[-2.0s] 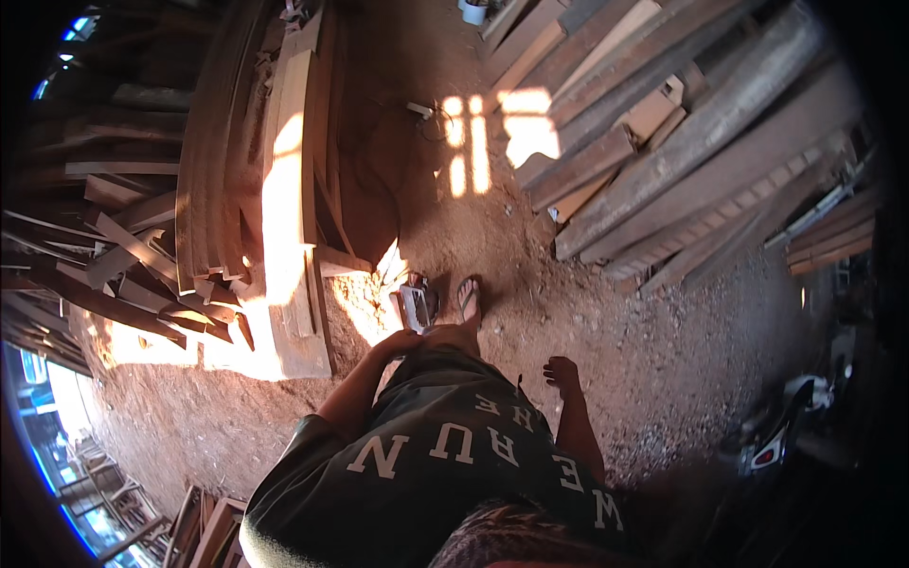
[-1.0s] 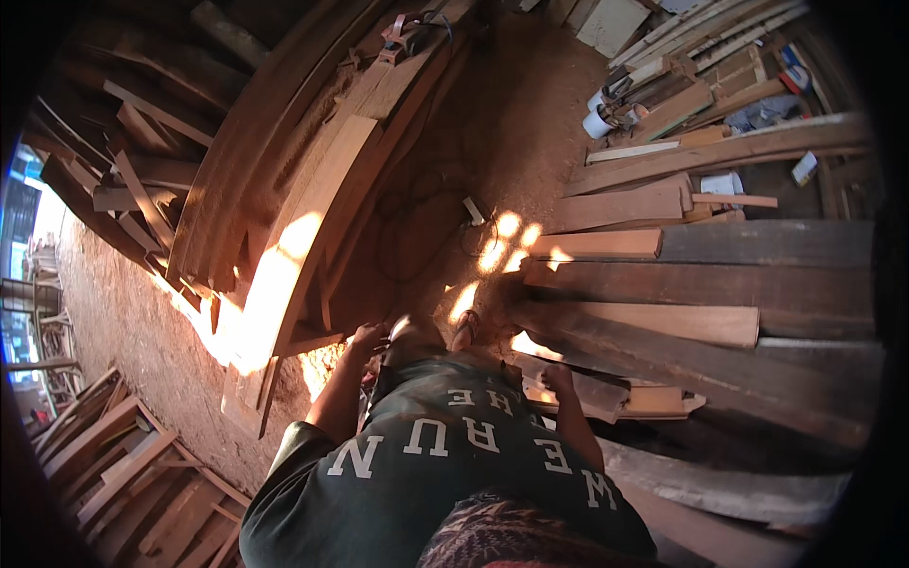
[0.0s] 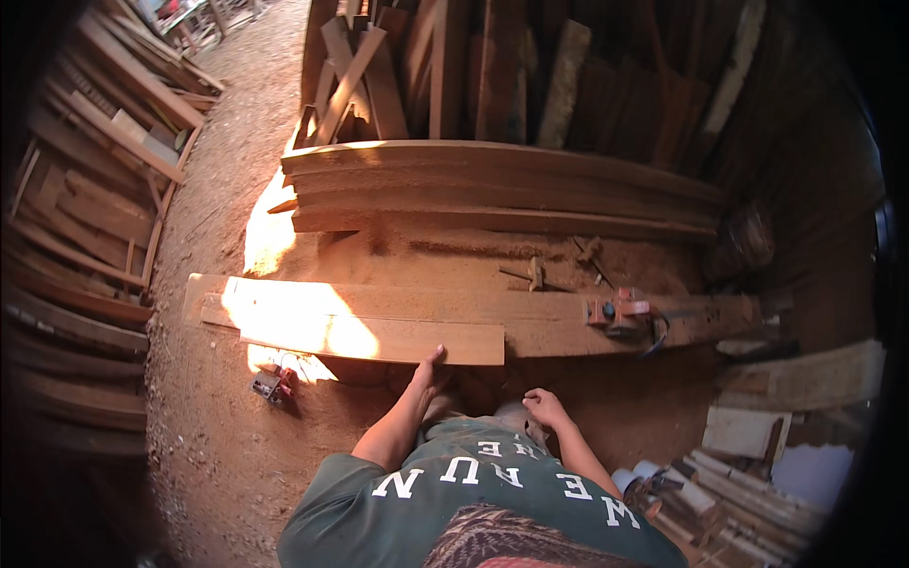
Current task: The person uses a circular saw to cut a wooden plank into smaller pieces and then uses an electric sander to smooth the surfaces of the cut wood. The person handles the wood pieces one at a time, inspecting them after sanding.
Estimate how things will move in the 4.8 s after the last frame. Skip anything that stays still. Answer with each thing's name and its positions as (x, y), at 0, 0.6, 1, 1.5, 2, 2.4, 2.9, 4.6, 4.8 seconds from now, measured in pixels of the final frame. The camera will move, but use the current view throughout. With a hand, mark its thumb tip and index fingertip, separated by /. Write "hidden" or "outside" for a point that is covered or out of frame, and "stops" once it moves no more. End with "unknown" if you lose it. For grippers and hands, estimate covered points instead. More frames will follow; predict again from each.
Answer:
wide wooden plank: (372, 338) (369, 355) (358, 301) (399, 303) (380, 328) (371, 328) (360, 342) (340, 324) (327, 331)
left hand: (440, 347)/(448, 347) (423, 365)/(397, 387) (424, 376)/(394, 382) (421, 384)/(386, 375) (332, 360)/(323, 344) (326, 331)/(318, 314) (323, 348)/(319, 321) (330, 416)/(336, 413) (321, 406)/(331, 404)
right hand: (522, 400)/(526, 395) (563, 321)/(562, 316) (544, 322)/(540, 316) (504, 306)/(496, 294) (486, 294)/(453, 254) (488, 334)/(457, 290) (466, 365)/(438, 318) (277, 345)/(253, 313) (285, 336)/(258, 310)

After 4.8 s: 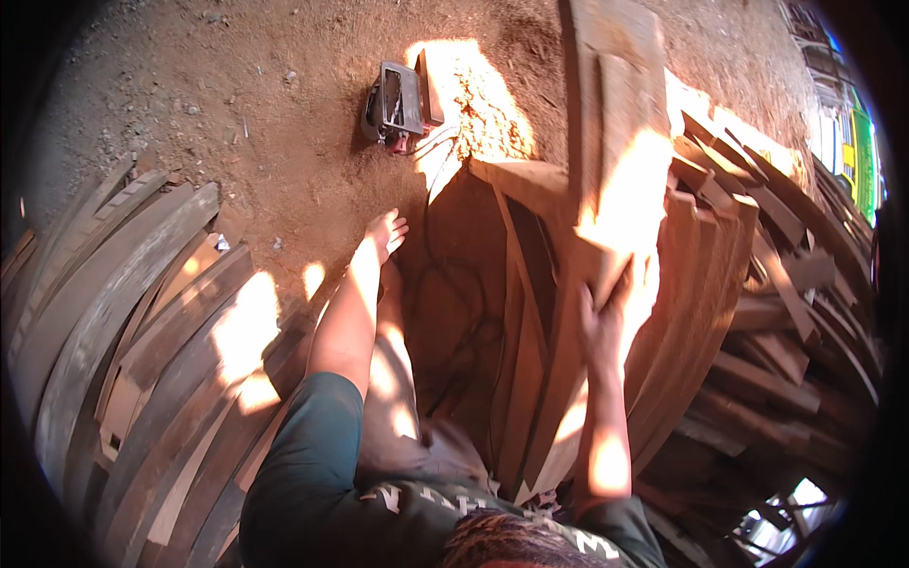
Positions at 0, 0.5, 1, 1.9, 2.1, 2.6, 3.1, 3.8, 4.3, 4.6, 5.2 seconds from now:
wide wooden plank: (585, 355) (592, 272) (596, 342) (553, 351) stops
red and gray circular saw: (395, 106) (381, 109) (390, 87) (456, 500) (474, 512) (490, 527) (502, 556) outside (549, 514) (549, 510) (552, 506)
left hand: (394, 207)/(398, 211) (375, 143)/(387, 142) (366, 117)/(369, 116) (429, 485)/(425, 476) (450, 495)/(447, 491) (471, 504)/(463, 502) (481, 529)/(477, 514) (452, 507)/(442, 494) (495, 459)/(486, 455) (493, 457)/(484, 454) (492, 450)/(483, 449)
right hand: (584, 287)/(642, 252) (595, 304)/(668, 272) (580, 301)/(645, 264) (549, 483)/(570, 470) (533, 496)/(553, 483) (538, 511)/(553, 499) (468, 546)/(481, 527) (509, 546)/(516, 533) (540, 515)/(546, 507) stops

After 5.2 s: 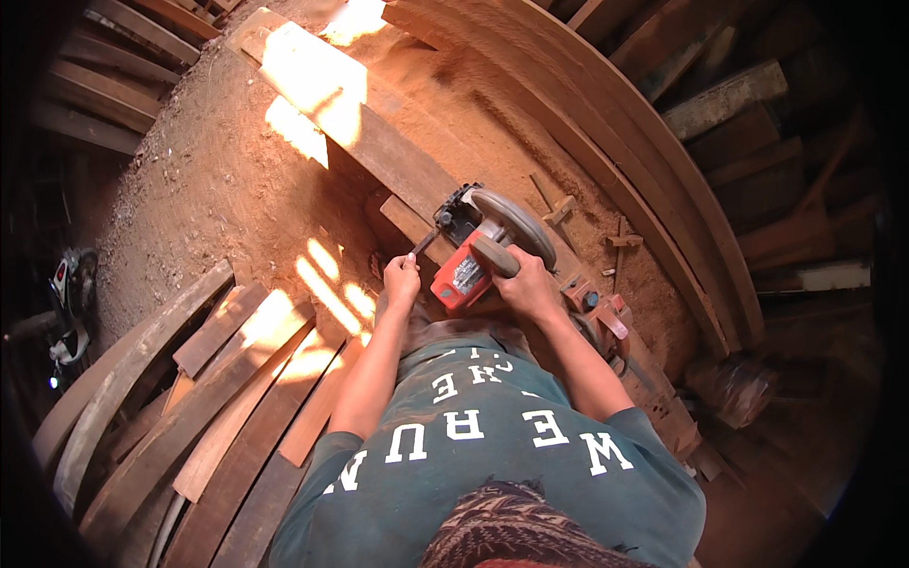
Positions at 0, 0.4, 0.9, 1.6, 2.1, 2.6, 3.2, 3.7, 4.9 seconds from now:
red and gray circular saw: (483, 244) (472, 237) (464, 227) (451, 213) (444, 207) (433, 200) (420, 189) (410, 182) (396, 169)
left hand: (409, 251)/(413, 263) (399, 244)/(403, 257) (397, 234)/(399, 244) (386, 225)/(389, 235) (379, 218)/(383, 228) (369, 210)/(376, 222) (359, 202)/(365, 212) (351, 196)/(357, 206) (336, 185)/(342, 195)
right hand: (495, 271)/(497, 257) (481, 262)/(482, 247) (471, 250)/(475, 236) (458, 238)/(462, 223) (449, 229)/(452, 216) (438, 220)/(441, 207) (424, 208)/(425, 192) (411, 197)/(417, 186) (391, 181)/(396, 170)

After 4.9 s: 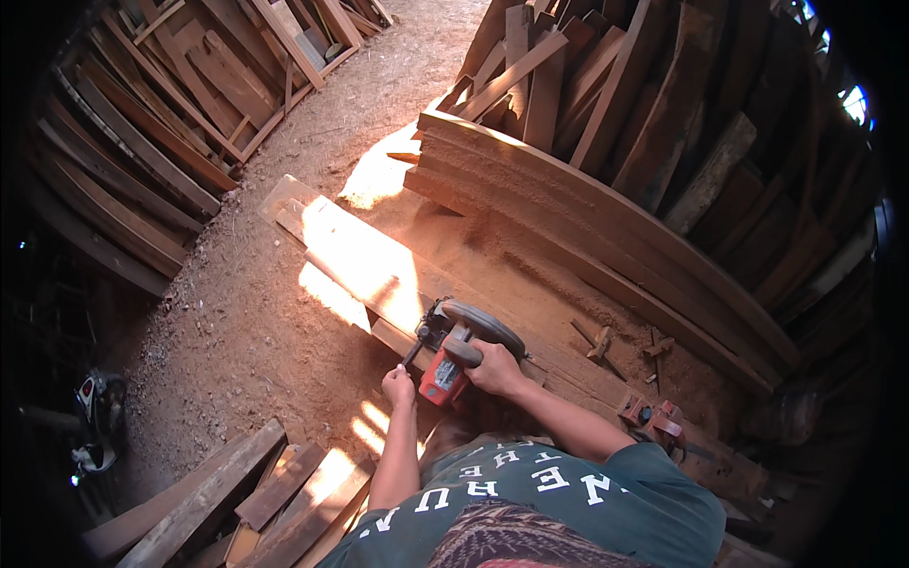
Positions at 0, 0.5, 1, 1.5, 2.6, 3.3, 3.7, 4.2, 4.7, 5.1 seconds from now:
red and gray circular saw: (459, 346) (452, 343) (447, 343) (441, 340) (421, 329) (412, 323) (405, 316) (394, 312) (383, 308) (382, 308)
left hand: (399, 362)/(406, 370) (393, 358)/(402, 368) (387, 357)/(395, 368) (380, 354)/(387, 364) (363, 344)/(371, 354) (358, 338)/(366, 349) (354, 333)/(362, 344) (342, 329)/(349, 336) (333, 322)/(339, 329) (329, 324)/(337, 331)
right hand: (466, 366)/(466, 354) (459, 360)/(459, 347) (451, 359)/(448, 345) (443, 356)/(443, 343) (420, 347)/(421, 332) (408, 334)/(408, 319) (403, 328)/(402, 313) (388, 321)/(389, 307) (376, 317)/(378, 305) (374, 316)/(376, 301)

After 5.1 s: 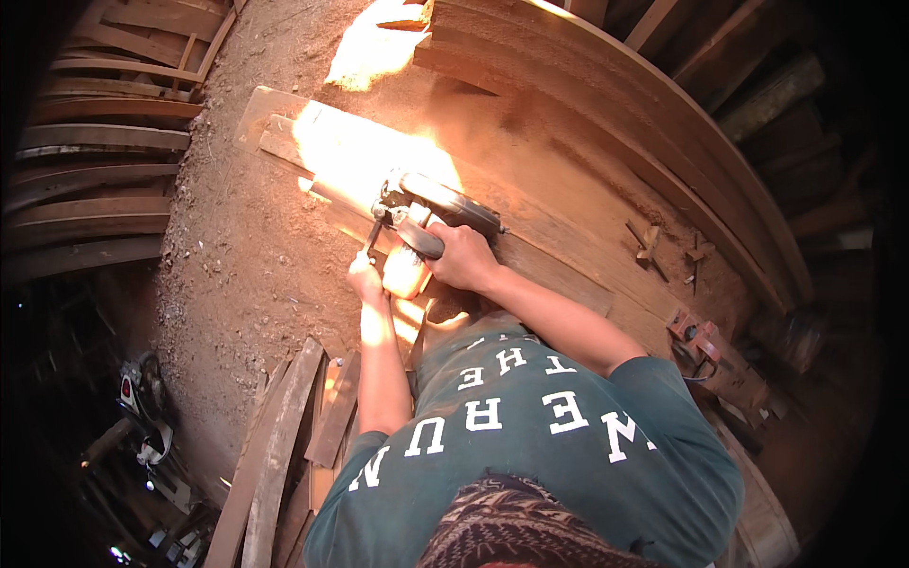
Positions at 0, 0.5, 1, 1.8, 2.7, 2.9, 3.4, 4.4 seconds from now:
red and gray circular saw: (425, 229) (423, 226) (413, 222) (391, 214) (364, 197) (359, 194) (344, 192) (319, 265)
left hand: (359, 250)/(370, 256) (364, 247)/(377, 252) (354, 243)/(367, 248) (336, 234)/(348, 240) (311, 227)/(321, 232) (307, 222)/(319, 226) (297, 214)/(312, 214) (312, 302)/(321, 289)
right hand: (428, 257)/(426, 236) (430, 253)/(428, 230) (420, 247)/(419, 226) (396, 239)/(386, 210) (360, 223)/(355, 204) (347, 222)/(350, 201) (327, 215)/(330, 186) (329, 334)/(322, 310)

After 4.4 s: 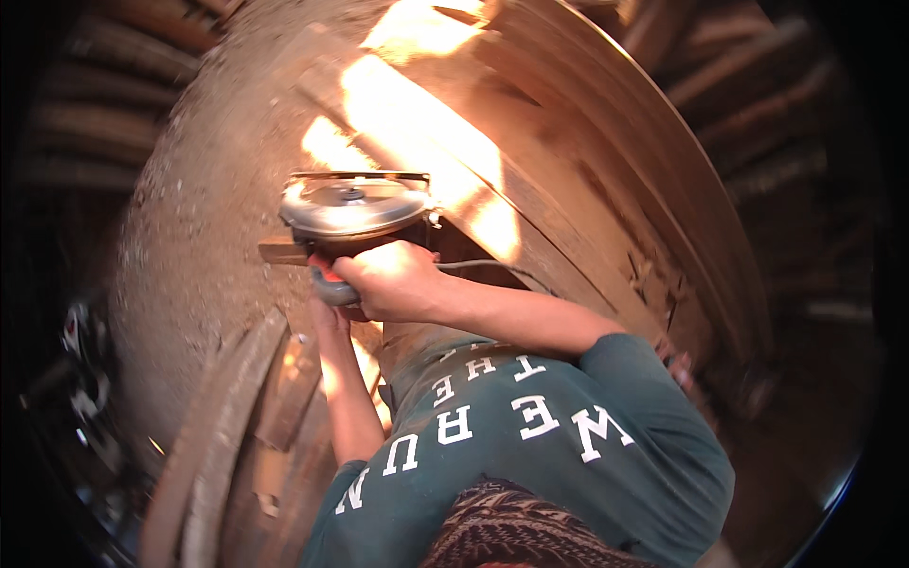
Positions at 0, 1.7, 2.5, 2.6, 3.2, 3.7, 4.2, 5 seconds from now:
red and gray circular saw: (352, 227) (318, 190) (307, 191) stops
thin wooden strip: (523, 220) (523, 220) (523, 220) (523, 220) (512, 189) (509, 196) (531, 144) outside
left hand: (314, 270)/(326, 258) (371, 355)/(354, 354) (382, 335)/(366, 331) (381, 326)/(367, 322) (387, 320)/(380, 314) (375, 271)/(369, 265) (367, 292)/(361, 287) (347, 186)/(340, 179)
right hand: (357, 307)/(355, 277) (344, 218)/(337, 212) (404, 250)/(394, 235) (461, 215)/(464, 194) (547, 205)/(545, 202) (528, 224)/(539, 197) (560, 166)/(564, 160) (646, 131)/(656, 123)

